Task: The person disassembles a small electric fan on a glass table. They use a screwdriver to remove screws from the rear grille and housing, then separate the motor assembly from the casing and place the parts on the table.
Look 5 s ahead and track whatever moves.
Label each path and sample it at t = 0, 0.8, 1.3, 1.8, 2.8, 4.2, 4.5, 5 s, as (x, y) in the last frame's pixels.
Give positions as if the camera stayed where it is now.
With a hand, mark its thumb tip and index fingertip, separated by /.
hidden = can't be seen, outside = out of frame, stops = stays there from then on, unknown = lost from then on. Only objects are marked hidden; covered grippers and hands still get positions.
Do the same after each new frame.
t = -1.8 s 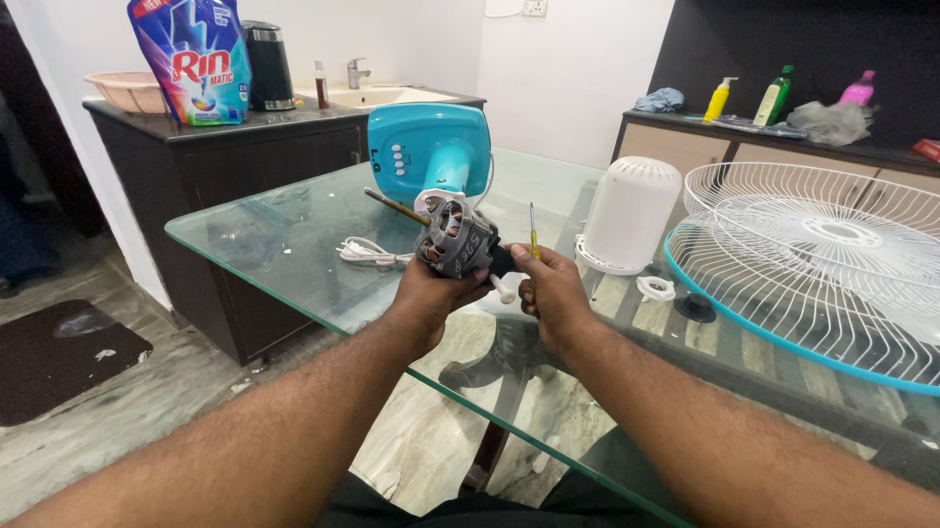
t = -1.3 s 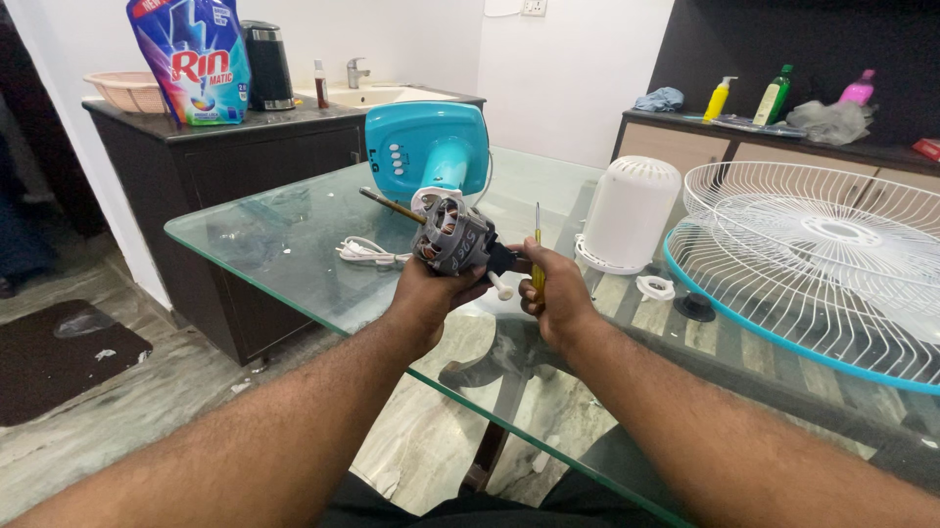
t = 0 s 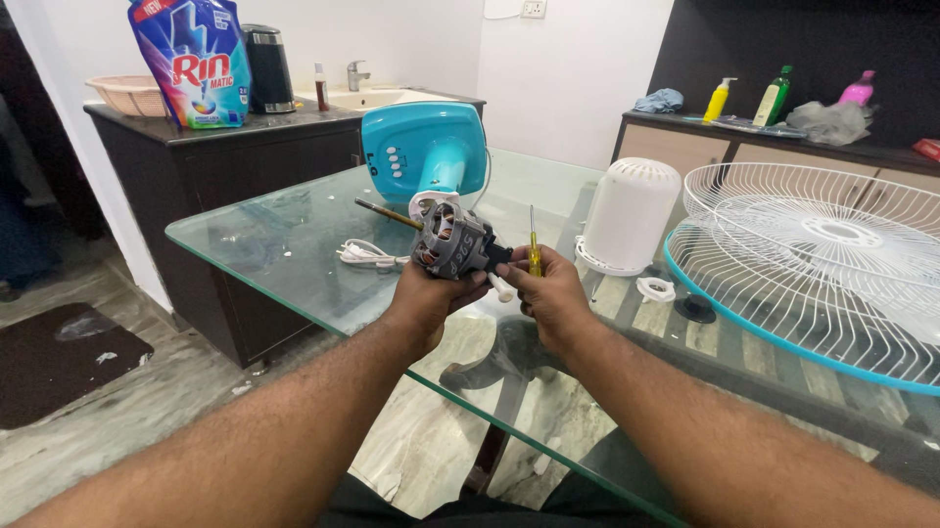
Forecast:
fan motor with teal base: (452, 242) (450, 242) (453, 243) (446, 243) (437, 234) stops
yellow screwdriver: (535, 255) (537, 249) (520, 251) (515, 249) (522, 255) (530, 252) (515, 277) (516, 275)
left hand: (480, 278)/(470, 252) (480, 281)/(473, 253) (482, 283)/(475, 254) (479, 271)/(471, 255) (469, 259)/(457, 244) stops
right hand: (501, 268)/(514, 261) (505, 258)/(511, 253) (502, 253)/(494, 252) (495, 251)/(490, 253) (503, 258)/(499, 264) (499, 244)/(502, 248) (478, 292)/(484, 274) (478, 287)/(492, 284)

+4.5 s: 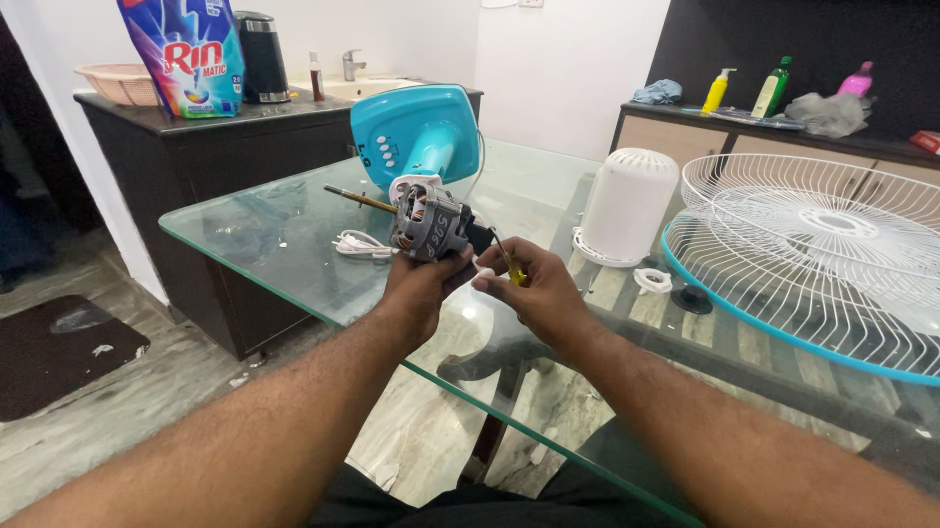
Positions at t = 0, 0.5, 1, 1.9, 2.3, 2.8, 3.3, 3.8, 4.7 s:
yellow screwdriver: (513, 267) (514, 265) (538, 241) hidden hidden hidden hidden (639, 311) (639, 311)
right hand: (475, 283)/(481, 265) (475, 278)/(489, 275) (501, 241)/(502, 236) (594, 271)/(598, 271) (603, 296)/(611, 290) (580, 293)/(575, 287) (578, 293)/(580, 291) (511, 254)/(509, 253) (497, 244)/(500, 242)

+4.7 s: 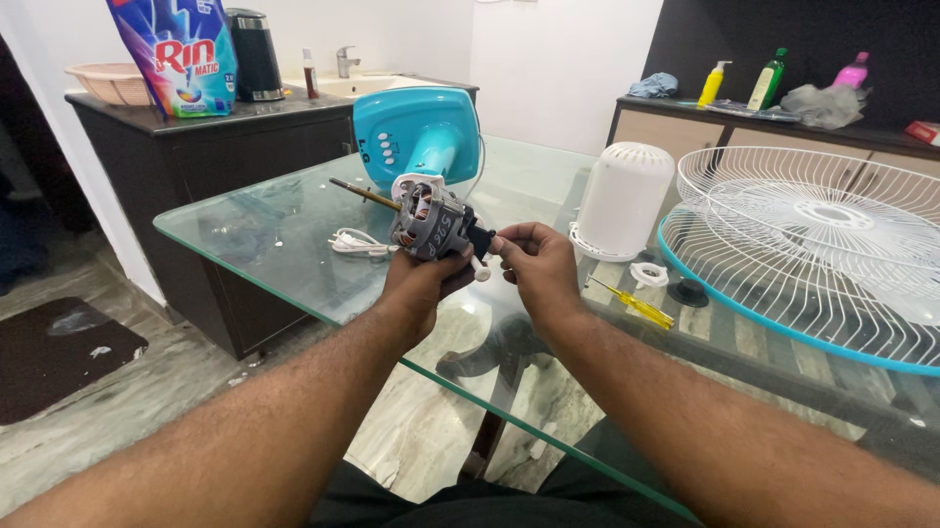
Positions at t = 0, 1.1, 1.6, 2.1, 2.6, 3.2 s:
right hand: (495, 239)/(498, 237) (488, 241)/(490, 237) (487, 241)/(493, 240) (487, 240)/(494, 240) (492, 246)/(499, 244) (596, 304)/(606, 285)

